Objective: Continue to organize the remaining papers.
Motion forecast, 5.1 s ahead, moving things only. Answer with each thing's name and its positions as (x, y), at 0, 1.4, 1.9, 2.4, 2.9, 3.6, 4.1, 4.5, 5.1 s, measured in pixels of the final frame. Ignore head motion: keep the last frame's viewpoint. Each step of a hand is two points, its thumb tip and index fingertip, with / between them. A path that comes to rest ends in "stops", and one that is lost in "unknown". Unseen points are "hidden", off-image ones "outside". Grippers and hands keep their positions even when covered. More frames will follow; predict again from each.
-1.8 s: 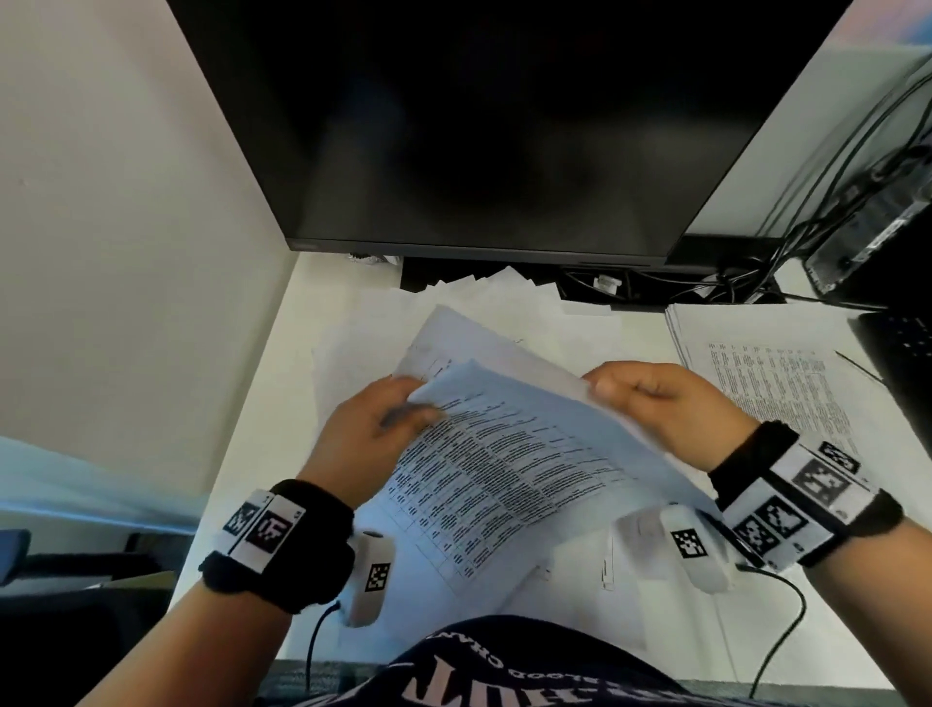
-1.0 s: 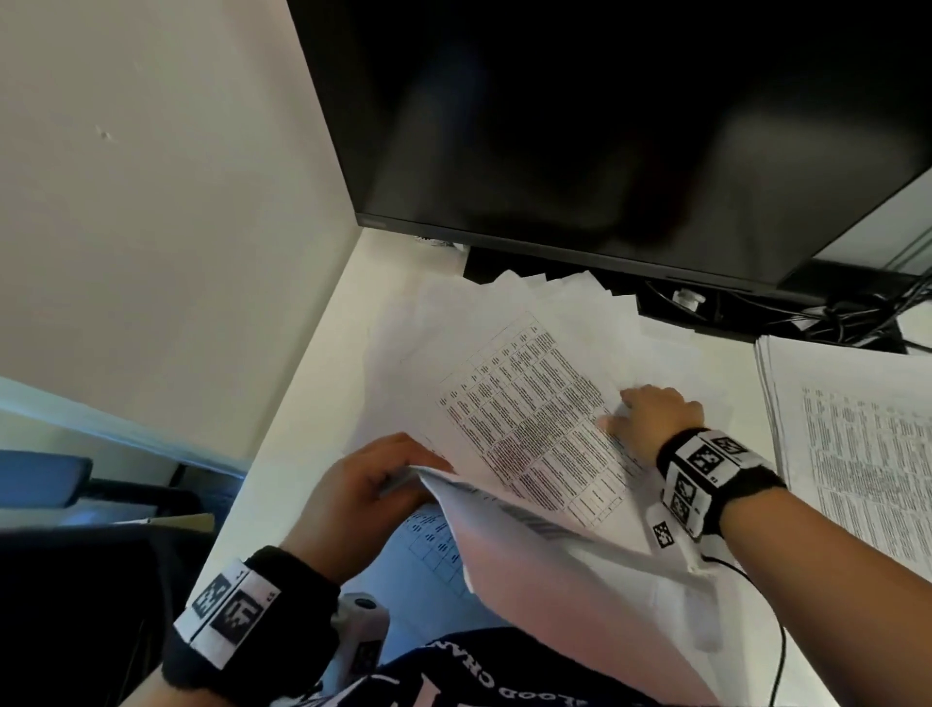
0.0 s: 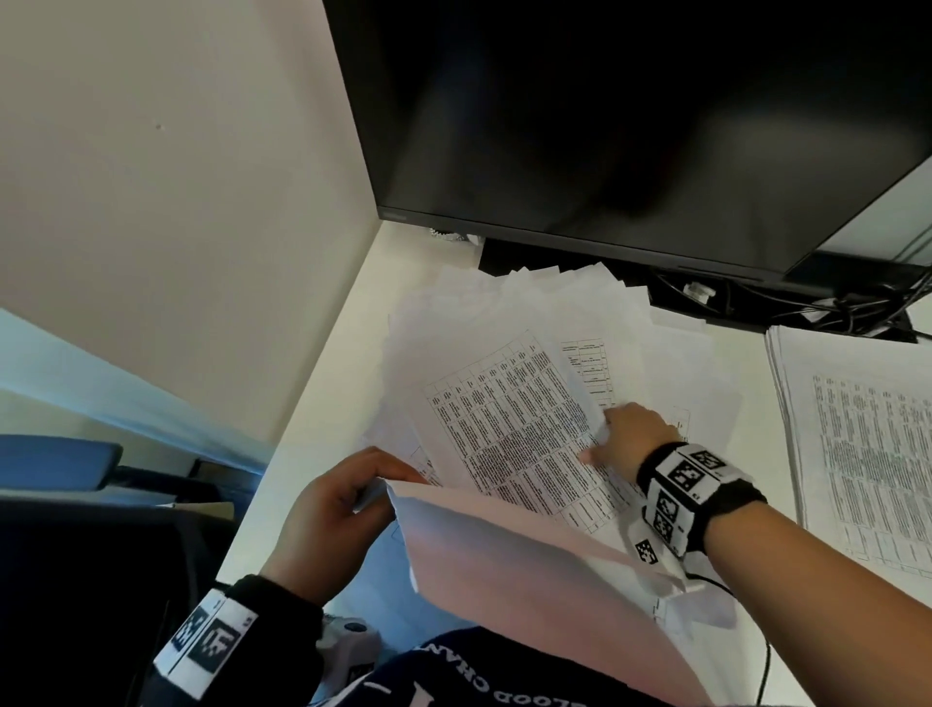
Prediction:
bunch of printed paper sheets: (488, 568) (525, 394) (626, 338) (645, 339) (629, 333) (631, 315) (640, 325) (679, 400) hidden
left hand: (402, 507)/(425, 496) (445, 344)/(439, 342) (516, 317)/(539, 297) (523, 311)/(533, 260) (517, 323)/(517, 293) (524, 342)/(533, 315) (541, 350)/(535, 312) (597, 396)/(599, 367) unknown
right hand: (573, 454)/(602, 432) (617, 466)/(618, 434) (737, 405)/(742, 379) (755, 387)/(762, 373) (790, 345)/(880, 293) (814, 294)/(832, 264) (768, 360)/(776, 326) (772, 451)/(767, 427) unknown

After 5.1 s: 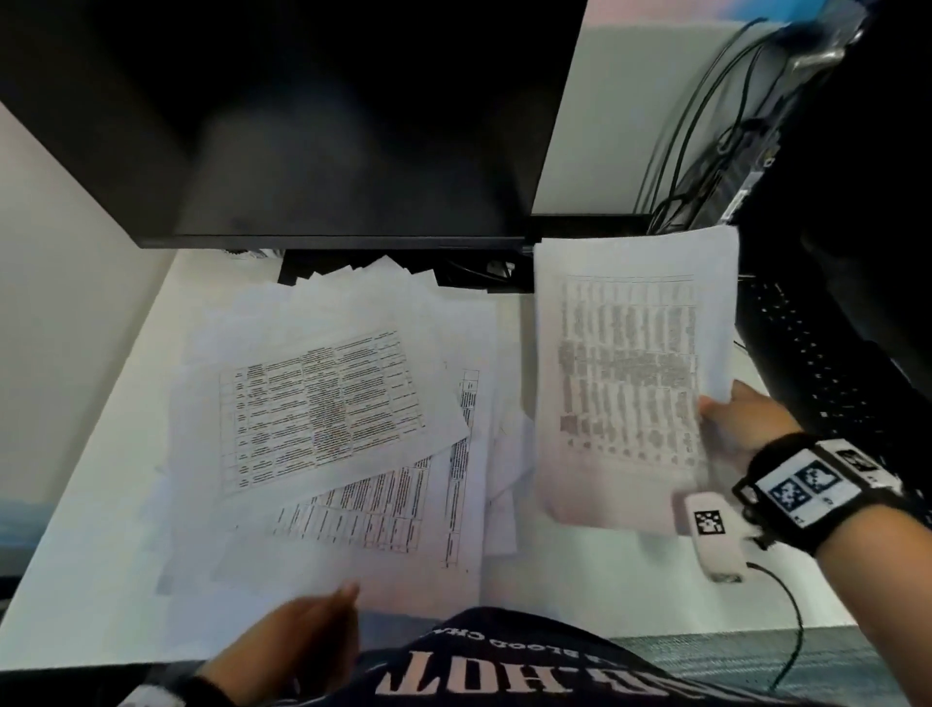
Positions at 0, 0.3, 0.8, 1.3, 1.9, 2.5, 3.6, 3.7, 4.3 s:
bunch of printed paper sheets: (323, 408) (323, 408) (323, 408) (323, 408) (325, 394) (297, 446) (285, 466) (288, 460) (307, 418)

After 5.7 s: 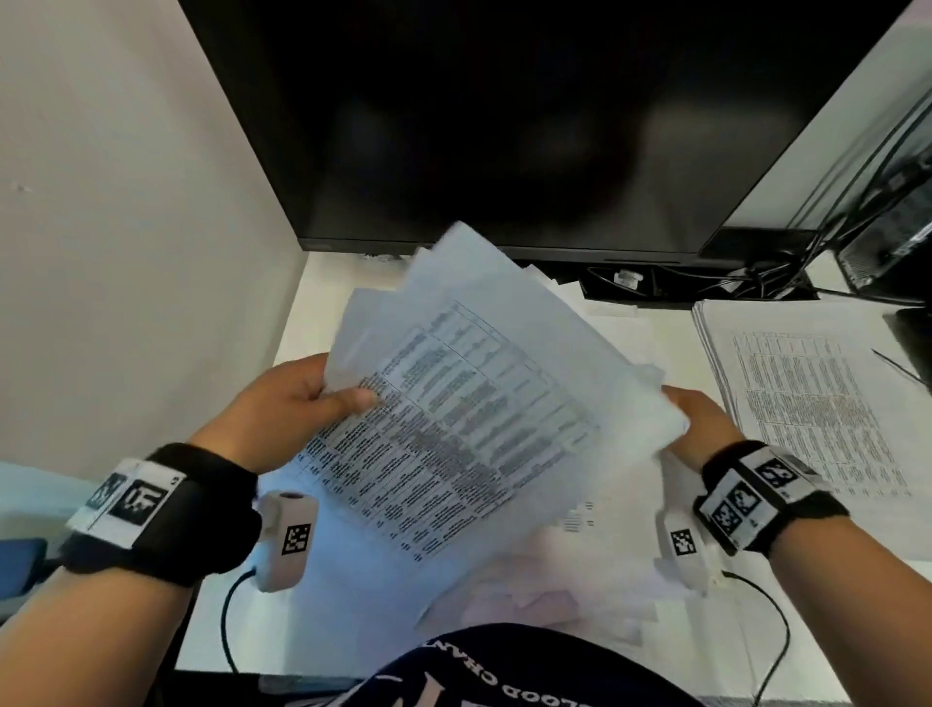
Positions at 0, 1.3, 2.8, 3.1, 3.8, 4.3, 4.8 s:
bunch of printed paper sheets: (451, 434) (451, 495) (508, 429) (525, 443) (531, 405) (606, 316) (597, 339)
left hand: (380, 388)/(388, 385) (387, 434)/(377, 405) (447, 383)/(442, 364) (461, 409)/(455, 397) (454, 383)/(419, 358) (523, 363)/(495, 314) (542, 368)/(524, 328)
right hand: (638, 417)/(632, 419) (600, 489)/(595, 458) (606, 432)/(593, 441) (623, 477)/(614, 467) (655, 430)/(637, 429) (739, 365)/(749, 351) (720, 362)/(729, 331)

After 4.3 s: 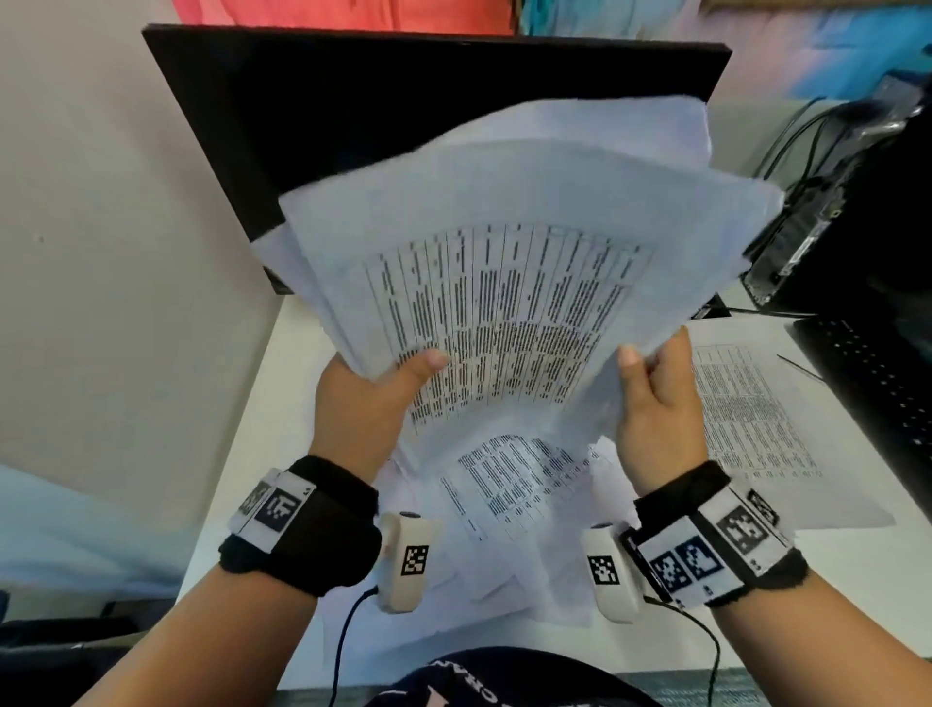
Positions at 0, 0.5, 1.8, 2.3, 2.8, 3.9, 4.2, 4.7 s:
bunch of printed paper sheets: (510, 313) (509, 335) (526, 377) (623, 420) hidden (732, 406) stops
bunch of printed paper sheets: (517, 474) (517, 474) (517, 474) (517, 474) (517, 474) (517, 474) (516, 422) (453, 445)
left hand: (446, 350)/(423, 315) (467, 359)/(451, 328) (510, 403)/(480, 382) (608, 449)/(593, 446) unknown
right hand: (619, 348)/(622, 335) (608, 348)/(607, 322) (621, 368)/(611, 358) (705, 428)/(687, 415) unknown

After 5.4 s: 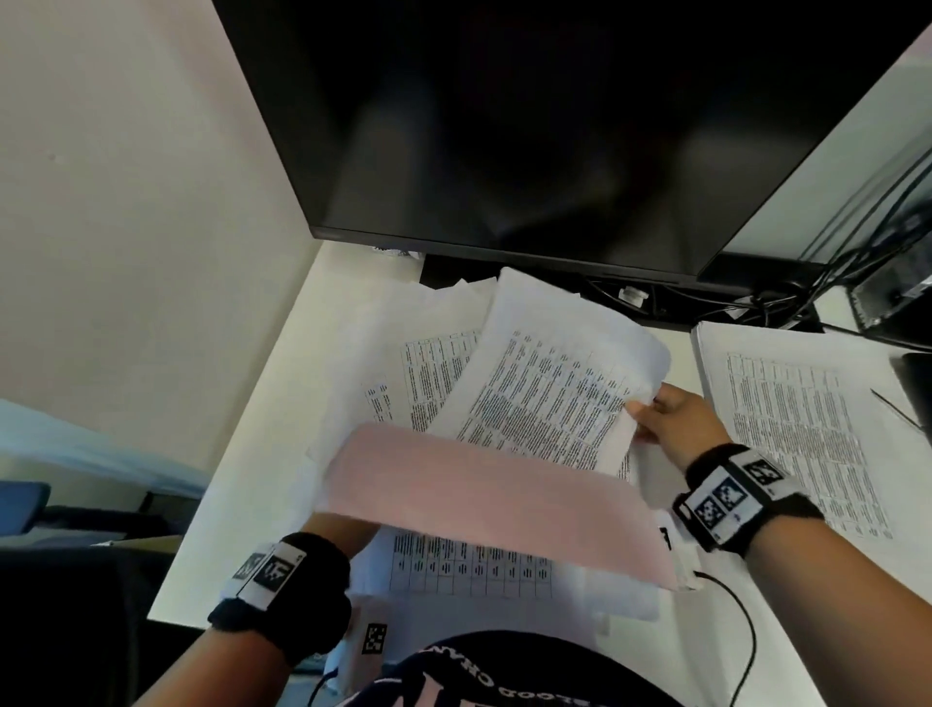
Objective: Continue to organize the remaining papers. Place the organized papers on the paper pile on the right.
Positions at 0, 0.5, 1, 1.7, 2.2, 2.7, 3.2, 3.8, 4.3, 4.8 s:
bunch of printed paper sheets: (488, 510) (476, 486) (457, 516) (473, 450) (505, 459) (493, 475) (501, 503) (517, 529) (462, 465) (380, 484)
left hand: (391, 481)/(405, 487) (410, 474)/(419, 468) (370, 485)/(382, 472) (406, 425)/(402, 414) (467, 435)/(442, 399) (467, 452)/(433, 423) (464, 511)/(456, 485) unknown
right hand: (627, 402)/(623, 400) (600, 418)/(583, 406) (550, 439)/(546, 447) (579, 471)/(570, 443) (578, 457)/(584, 430) (581, 408)/(571, 432) (625, 434)/(641, 418) (635, 434)/(626, 440) (640, 415)/(616, 408) (531, 424)/(525, 403)

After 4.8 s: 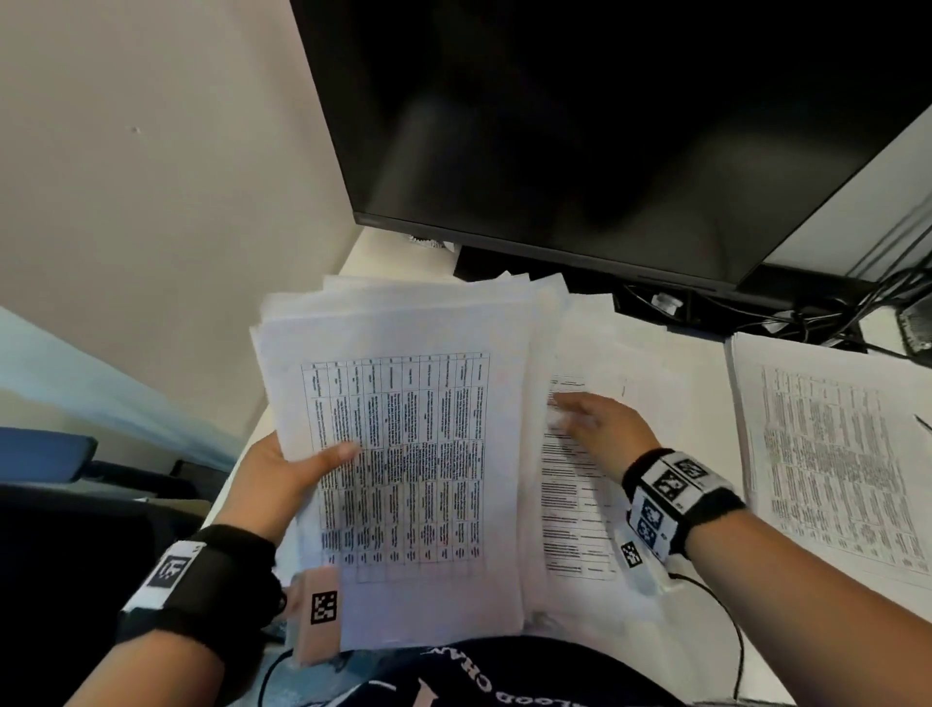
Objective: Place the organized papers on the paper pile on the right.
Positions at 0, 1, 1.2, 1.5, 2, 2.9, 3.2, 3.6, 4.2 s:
bunch of printed paper sheets: (405, 464) (394, 475) (384, 429) (441, 376) (547, 394) (636, 331) (594, 351) (590, 350) (591, 341)
left hand: (357, 447)/(344, 419) (354, 457)/(345, 428) (331, 412)/(317, 376) (380, 357)/(367, 331) (485, 343)/(477, 317) (517, 288)/(541, 271) (493, 311)/(474, 279) (480, 331)/(495, 309) (505, 331)/(501, 307)
right hand: (556, 419)/(551, 399) (538, 409)/(551, 390) (568, 370)/(559, 373) (604, 384)/(594, 374) (687, 394)/(666, 374) (727, 310)/(747, 278) (757, 295)/outside (777, 272)/(827, 220) (694, 350)/(711, 311)

